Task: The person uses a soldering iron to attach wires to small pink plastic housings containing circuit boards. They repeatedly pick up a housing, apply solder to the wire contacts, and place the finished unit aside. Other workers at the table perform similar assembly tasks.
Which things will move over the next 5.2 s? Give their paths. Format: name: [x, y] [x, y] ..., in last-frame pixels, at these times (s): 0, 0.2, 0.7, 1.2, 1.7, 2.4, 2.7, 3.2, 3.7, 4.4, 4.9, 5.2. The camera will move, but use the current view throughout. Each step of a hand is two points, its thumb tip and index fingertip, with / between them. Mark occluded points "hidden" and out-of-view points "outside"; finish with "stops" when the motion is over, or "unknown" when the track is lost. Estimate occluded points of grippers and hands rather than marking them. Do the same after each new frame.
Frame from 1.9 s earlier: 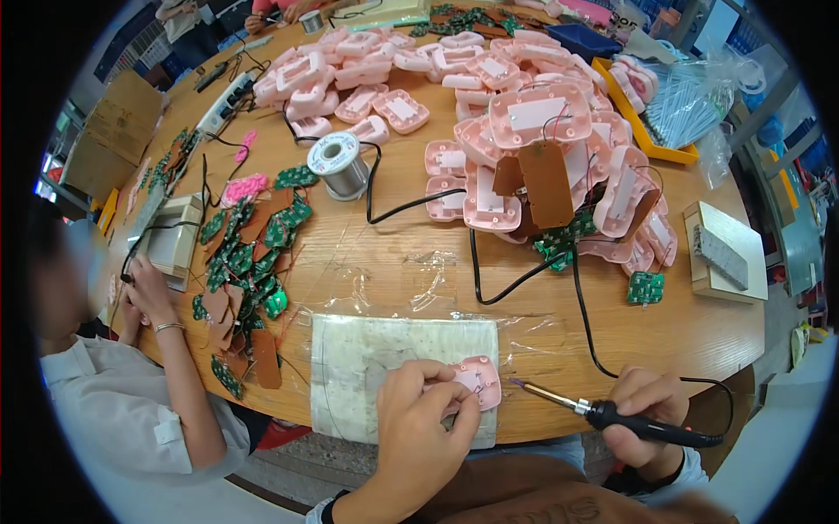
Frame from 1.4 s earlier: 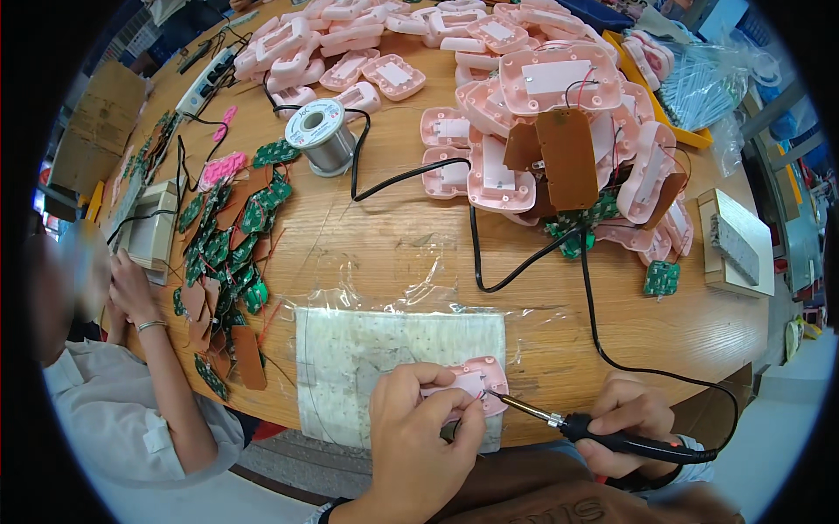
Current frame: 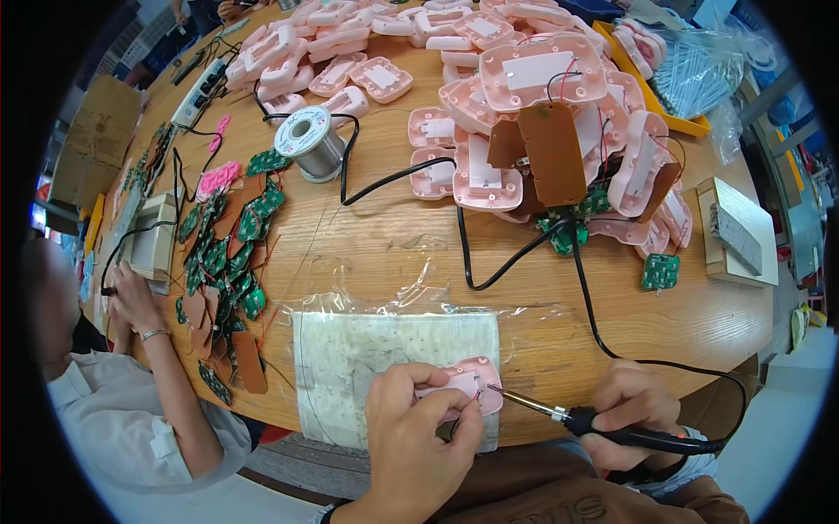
black soldering iron: [600, 426] [606, 423] [613, 418] [664, 346] [664, 354] [611, 432] [589, 437] [586, 440] [603, 431] [635, 413] [659, 391] [649, 395]
pink plastic housing: hidden [466, 387] [465, 387] [449, 397] [449, 397] [468, 407] [470, 406] [470, 407] [471, 406] [462, 409] [497, 220] hidden
right hand: [574, 443]/[596, 424] [583, 438]/[608, 418] [588, 432]/[614, 413] [667, 349]/[675, 328] [647, 370]/[674, 339] [587, 450]/[614, 426] [566, 452]/[586, 436] [564, 452]/[585, 439] [579, 448]/[601, 431] [610, 421]/[636, 409] [641, 400]/[666, 382] [632, 404]/[656, 386]

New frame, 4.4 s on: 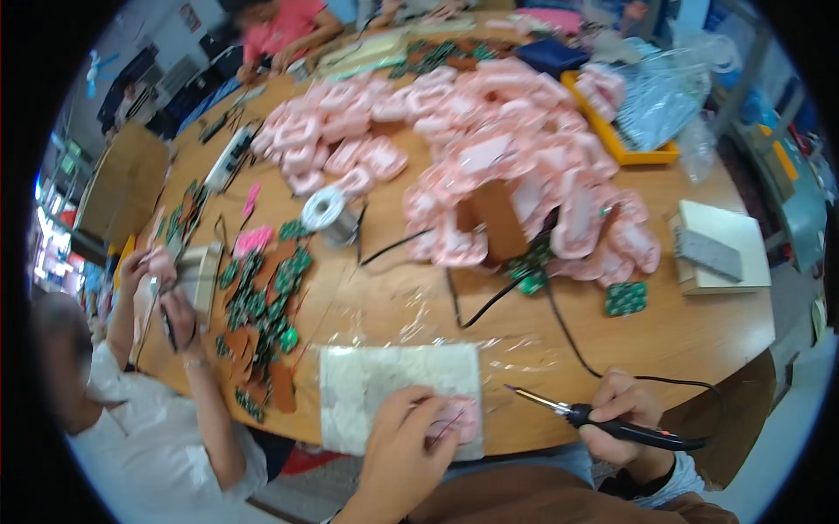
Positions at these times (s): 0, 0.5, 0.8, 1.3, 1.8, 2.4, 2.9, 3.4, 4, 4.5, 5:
black soldering iron: [599, 421] [623, 401] [613, 405] [601, 391] [591, 388] [606, 408] [617, 395] [596, 386] hidden hidden [564, 414]
pink plastic housing: [450, 419] [442, 274] hidden hidden hidden hidden hidden hidden hidden hidden hidden
pink plastic housing: [351, 183] [351, 183] [351, 183] [351, 183] [345, 234] [340, 346] [452, 417] stops
brown circuit board with wires: hidden hidden hidden hidden hidden hidden hidden hidden [236, 274] [319, 351] [489, 453]
left hand: [451, 430]/[441, 408] [444, 313]/[422, 241] [590, 139]/[573, 90] [334, 193]/[318, 185] [372, 185]/[349, 172] [334, 301]/[387, 288] [369, 372]/[362, 359] [300, 343]/[309, 310] [244, 279]/[253, 273] [476, 407]/[488, 369] [462, 401]/[465, 387]
right hand: [579, 429]/[598, 416] [606, 409]/[628, 392] [597, 413]/[619, 396] [587, 402]/[607, 386] [577, 396]/[592, 383] [590, 417]/[612, 394] [608, 404]/[632, 380] [574, 391]/[595, 371] [579, 367]/[594, 355] [529, 414]/[566, 400] [499, 437]/[536, 416]

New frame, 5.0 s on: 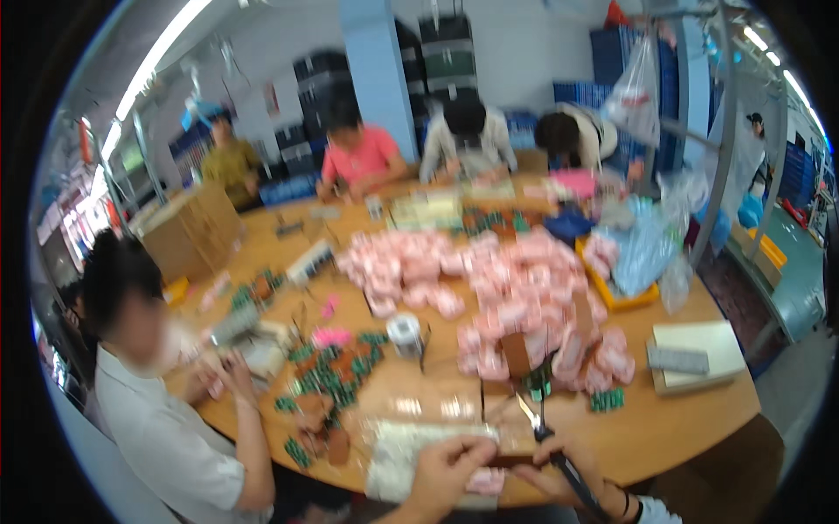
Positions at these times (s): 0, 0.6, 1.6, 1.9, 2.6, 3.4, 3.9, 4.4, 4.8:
black soldering iron: [557, 458] [552, 421] [562, 423] [578, 418] [578, 441] [607, 449] [593, 482] [558, 484] [550, 484]
brown circuit board with wires: [509, 461] [492, 470] [389, 405] [388, 406] [385, 408] [385, 408] [385, 408] [377, 395] [377, 395]
thin strand of solder wire: hidden hidden hidden hidden [368, 505] [364, 497] [358, 489] [340, 426] [336, 425]
left hand: [490, 449]/[491, 445] [496, 467]/[502, 466] [391, 375]/[389, 379] [405, 417]/[405, 408] outside [310, 477]/[333, 478] [361, 439]/[346, 436] [325, 420]/[324, 420] [381, 373]/[377, 370]
right hand: [512, 478]/[538, 458] [512, 455]/[540, 425] [537, 445]/[547, 432] [554, 443]/[566, 430] [543, 470]/[565, 449] [581, 488]/[603, 464] [571, 521]/[588, 496] [536, 517]/[551, 496] [528, 514]/[543, 495]

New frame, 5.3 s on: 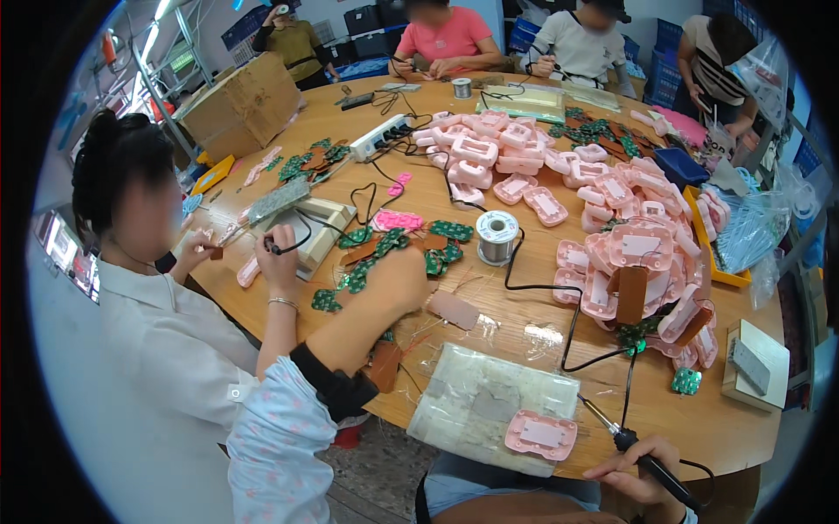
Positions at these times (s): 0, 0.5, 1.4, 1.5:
black soldering iron: [638, 453] [643, 452] [668, 406] [665, 407]
thin strand of solder wire: [383, 339] [377, 336] [519, 441] [523, 438]
left hand: [426, 286]/[416, 281] [369, 256]/[361, 250] [503, 453]/[505, 447] [504, 450]/[507, 440]
right hand: [607, 476]/[626, 463] [612, 477]/[630, 460] [614, 428]/[646, 406] [612, 429]/[643, 408]

